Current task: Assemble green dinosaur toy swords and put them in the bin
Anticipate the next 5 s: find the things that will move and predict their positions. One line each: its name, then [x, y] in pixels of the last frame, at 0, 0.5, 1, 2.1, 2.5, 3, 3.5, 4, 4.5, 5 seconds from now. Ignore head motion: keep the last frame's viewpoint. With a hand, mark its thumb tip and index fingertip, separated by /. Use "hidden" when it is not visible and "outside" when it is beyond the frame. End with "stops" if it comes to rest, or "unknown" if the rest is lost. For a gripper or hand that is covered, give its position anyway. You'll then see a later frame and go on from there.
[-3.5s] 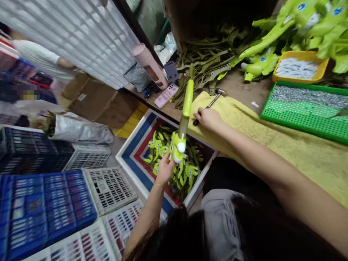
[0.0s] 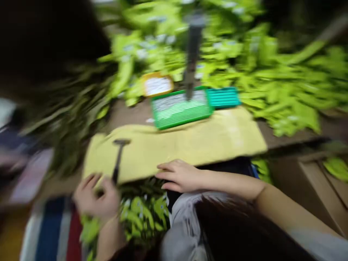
green dinosaur shell half with battery slot: hidden outside outside [232, 122] [235, 120] [235, 120] [235, 120] [235, 120] [235, 120] [224, 127]
empty teal tray: [223, 98] [223, 98] [223, 98] [221, 92] [232, 88] [237, 111] [237, 111] [237, 111] [237, 111] hidden
teal tray of button batteries: hidden hidden hidden hidden [214, 95] [223, 92] [219, 93] [219, 95] [227, 101] [230, 116]
right hand: [163, 185]/[156, 172] [341, 151]/[344, 152] [334, 161]/[346, 161] [225, 99]/[224, 101] [241, 98]/[237, 98] [225, 105]/[224, 95] [221, 109]/[214, 84] [220, 108]/[210, 84] [230, 115]/[219, 87] [234, 129]/[223, 104]

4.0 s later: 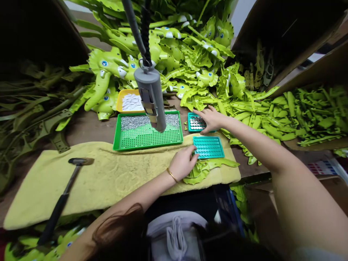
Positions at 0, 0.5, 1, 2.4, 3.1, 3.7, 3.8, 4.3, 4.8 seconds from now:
green dinosaur shell half with battery slot: [202, 169] [202, 169] [191, 168] [189, 157] [190, 156] [192, 155] [190, 155] [190, 158] [190, 166]
teal tray of button batteries: [200, 123] [205, 132] [207, 146] [199, 123] stops
left hand: [198, 155]/[198, 151] [185, 153]/[186, 153] [177, 160]/[176, 159] [176, 155]/[176, 153] [181, 160]/[177, 153] [181, 160]/[177, 153] [181, 160]/[177, 153] [181, 160]/[174, 153] [196, 187]/[198, 180]
right hand: [201, 134]/[193, 110] [207, 145]/[199, 117] [211, 159]/[203, 132] [203, 127]/[202, 120] [198, 142]/[197, 143] [201, 128]/[201, 130] [198, 136]/[198, 138] [203, 159]/[201, 147] [200, 169]/[197, 166]

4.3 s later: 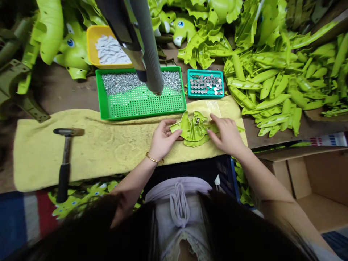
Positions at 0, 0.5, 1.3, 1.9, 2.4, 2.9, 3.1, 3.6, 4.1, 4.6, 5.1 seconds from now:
green dinosaur shell half with battery slot: [197, 129] [195, 135] [202, 138] [195, 136] [189, 133] [194, 129] [199, 128] [198, 129] [198, 128] [194, 133] [193, 130]
long olive plastic blade: hidden hidden hidden hidden hidden hidden [140, 138] [146, 142] [145, 136] [139, 138] [146, 136]
left hand: [183, 131]/[175, 124] [200, 159]/[203, 152] [233, 167]/[229, 167] [153, 144]/[152, 138] [23, 87]/outside unknown
right hand: [208, 130]/[206, 116] [205, 140]/[201, 137] [210, 140]/[208, 136] [205, 134]/[210, 135] [199, 135]/[199, 128] [200, 134]/[199, 130] [203, 134]/[203, 132] [204, 134]/[203, 133] [204, 134]/[202, 132] [195, 130]/[190, 125] [195, 130]/[191, 124]

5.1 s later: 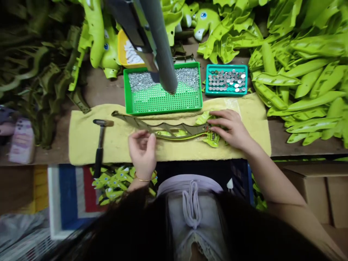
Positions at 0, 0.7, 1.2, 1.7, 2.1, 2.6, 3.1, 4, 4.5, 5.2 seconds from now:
green dinosaur shell half with battery slot: [208, 129] [208, 125] [215, 124] [218, 125] [217, 126] [213, 125] [213, 124] [214, 125] [215, 124] [213, 120]
left hand: [158, 132]/[153, 130] [172, 133]/[171, 130] [202, 129]/[203, 129] [205, 130]/[207, 131] [207, 138]/[208, 131] [206, 144]/[206, 135] [204, 142]/[206, 138] [212, 140]/[208, 141] [211, 140]/[207, 142] [209, 135]/[203, 139]
right hand: [210, 129]/[206, 123] [204, 141]/[204, 127] [202, 143]/[203, 132] [214, 140]/[213, 130] [211, 139]/[207, 136] [210, 140]/[207, 137] [211, 140]/[211, 137] [217, 144]/[216, 141] [216, 145]/[215, 142] [212, 141]/[211, 141]

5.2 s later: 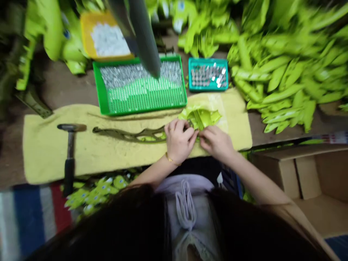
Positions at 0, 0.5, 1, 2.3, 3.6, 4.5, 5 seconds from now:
green dinosaur shell half with battery slot: [198, 117] [190, 125] [190, 122] [173, 146] hidden hidden hidden
long olive plastic blade: [143, 135] [132, 129] [128, 129] [101, 139] [109, 129] [126, 142] [94, 154]
green dinosaur shell half with blue eye: hidden outside outside [176, 144] [178, 130] [189, 133] [227, 115]
left hand: [196, 133]/[190, 137] [183, 137]/[184, 136] [178, 136]/[184, 135] [137, 131]/[149, 126] [141, 130]/[141, 132] [153, 141]/[155, 128] [150, 142]/[158, 132]
right hand: [199, 139]/[198, 139] [213, 65]/[218, 63] [210, 0]/outside [196, 145]/[194, 106] [204, 130]/[203, 115] [198, 134]/[194, 117] [163, 145]/[159, 126]

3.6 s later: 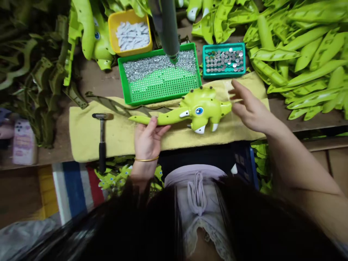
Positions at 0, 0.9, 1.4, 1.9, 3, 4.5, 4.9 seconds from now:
long olive plastic blade: [133, 111] [148, 120] [126, 123] hidden [148, 127] [141, 115] [118, 122]
green dinosaur shell half with blue eye: [195, 111] [208, 105] [248, 88] [208, 107] [231, 98] [219, 101] [200, 106]
long olive plastic blade: hidden hidden hidden outside outside outside [330, 17]
left hand: [160, 113]/[159, 116] [171, 121]/[172, 109] [168, 122]/[178, 106] [183, 117]/[189, 94] [226, 117]/[217, 98] [212, 118]/[213, 99] [201, 127]/[201, 110]
right hand: [220, 112]/[218, 98] [215, 114]/[210, 97] [182, 121]/[177, 106] outside [242, 91]/[249, 79] [231, 104]/[230, 91] [192, 31]/[184, 33]

